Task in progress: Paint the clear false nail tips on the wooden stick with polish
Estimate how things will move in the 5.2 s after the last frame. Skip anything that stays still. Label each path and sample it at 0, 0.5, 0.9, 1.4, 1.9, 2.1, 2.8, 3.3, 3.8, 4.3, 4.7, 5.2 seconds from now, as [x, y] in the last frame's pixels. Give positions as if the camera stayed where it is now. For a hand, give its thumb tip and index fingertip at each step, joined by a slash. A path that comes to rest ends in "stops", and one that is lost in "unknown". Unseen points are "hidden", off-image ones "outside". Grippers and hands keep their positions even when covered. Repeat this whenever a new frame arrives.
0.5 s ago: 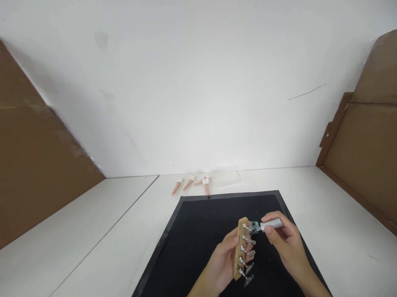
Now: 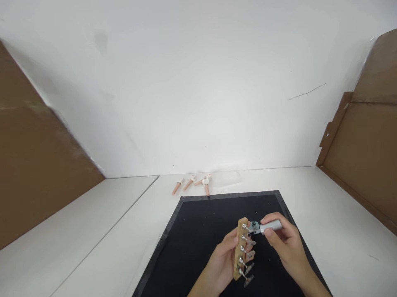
silver polish brush cap: [270, 225] [270, 226] [273, 223] [271, 227] [272, 226] [271, 226] [271, 225] [272, 226] [274, 226] [266, 233] [267, 234] [269, 230]
right hand: [262, 225]/[261, 227] [262, 225]/[261, 227] [266, 221]/[264, 223] [264, 228]/[262, 229] [267, 226]/[265, 226] [264, 226]/[262, 227] [265, 225]/[263, 227] [267, 225]/[264, 226] [269, 226]/[265, 228] [263, 236]/[258, 233] [262, 236]/[259, 233] [263, 231]/[259, 231]

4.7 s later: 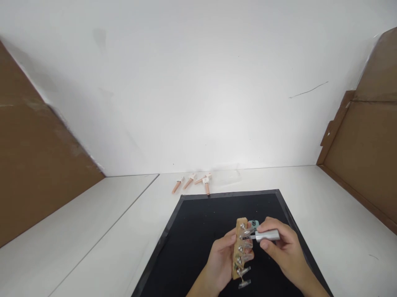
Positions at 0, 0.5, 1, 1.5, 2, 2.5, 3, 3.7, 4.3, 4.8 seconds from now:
left hand: [239, 235]/[250, 227] [238, 234]/[249, 227] [240, 233]/[252, 227] [235, 235]/[247, 228] [235, 232]/[248, 227] [240, 228]/[249, 229] [241, 229]/[245, 239] [237, 229]/[243, 231] [235, 232]/[245, 227] [237, 235]/[248, 226]
right hand: [262, 237]/[258, 234] [262, 233]/[258, 232] [257, 241]/[253, 237] [260, 231]/[259, 229] [263, 232]/[260, 229] [255, 241]/[252, 236] [255, 238]/[247, 232] [258, 233]/[251, 227] [265, 232]/[257, 229] [262, 239]/[254, 230]

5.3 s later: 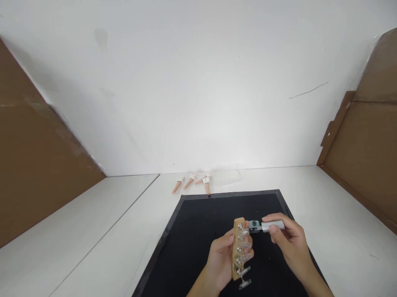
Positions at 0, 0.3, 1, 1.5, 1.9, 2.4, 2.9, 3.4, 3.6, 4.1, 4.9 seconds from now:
right hand: [267, 222]/[262, 225] [271, 225]/[263, 225] [266, 227]/[259, 228] [268, 222]/[261, 225] [270, 223]/[262, 225] [271, 222]/[262, 224] [270, 224]/[260, 223] [268, 231]/[261, 231] [267, 231]/[261, 233] [264, 230]/[259, 234] [266, 230]/[262, 234]

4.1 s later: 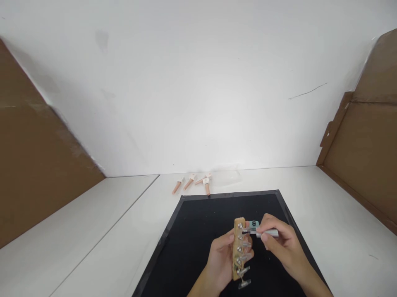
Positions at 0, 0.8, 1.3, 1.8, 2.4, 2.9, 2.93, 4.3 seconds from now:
wooden stick with clear nail tips: [239, 248] [237, 249] [236, 250] [238, 250] [239, 252] [239, 250] [239, 250] [236, 260]
silver polish brush cap: [267, 233] [271, 232] [273, 229] [270, 232] [272, 230] [271, 233] [272, 232] [276, 213]
left hand: [237, 235]/[248, 225] [235, 236]/[246, 226] [234, 237]/[245, 226] [237, 239]/[248, 228] [238, 242]/[249, 230] [238, 240]/[249, 229] [238, 240]/[249, 230] [238, 238]/[252, 235]
right hand: [262, 232]/[256, 236] [264, 232]/[260, 236] [266, 226]/[261, 233] [264, 230]/[260, 236] [266, 225]/[263, 235] [263, 229]/[260, 237] [264, 227]/[261, 237] [270, 212]/[265, 209]

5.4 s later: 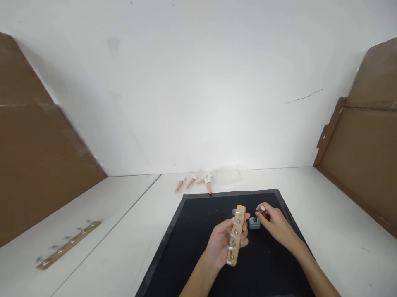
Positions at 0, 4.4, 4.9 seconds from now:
wooden stick with clear nail tips: [70, 244] [106, 229] [229, 248]
silver polish brush cap: [261, 210] [242, 231] [248, 223]
left hand: [237, 217]/[249, 217] [43, 269]/[40, 256] [192, 273]/[195, 240]
right hand: [257, 212]/[256, 215] [255, 271]/[256, 261] [247, 226]/[246, 228]

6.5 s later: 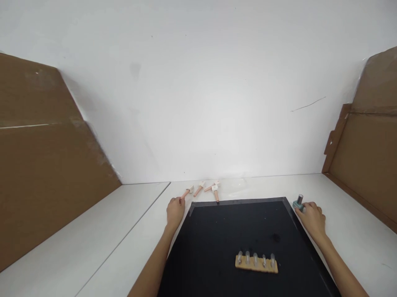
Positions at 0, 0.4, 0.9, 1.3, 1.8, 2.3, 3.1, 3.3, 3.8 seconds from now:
white polish bottle with pink cap: [188, 191] [205, 190] [261, 210] [254, 211] [251, 229] [247, 230] [244, 229] [245, 226] [246, 223]
left hand: [187, 197]/[183, 194] [202, 196]/[205, 199] [251, 225]/[255, 225] [240, 216]/[242, 206] [253, 228]/[245, 229] [249, 226]/[244, 219] [241, 211]/[243, 220] stops
right hand: [297, 207]/[300, 209] [299, 207]/[303, 209] [251, 212]/[242, 221] [254, 215]/[258, 228] [257, 212]/[273, 219] [251, 208]/[262, 223] [251, 216]/[265, 228] [252, 218]/[262, 228] [256, 211]/[256, 219]

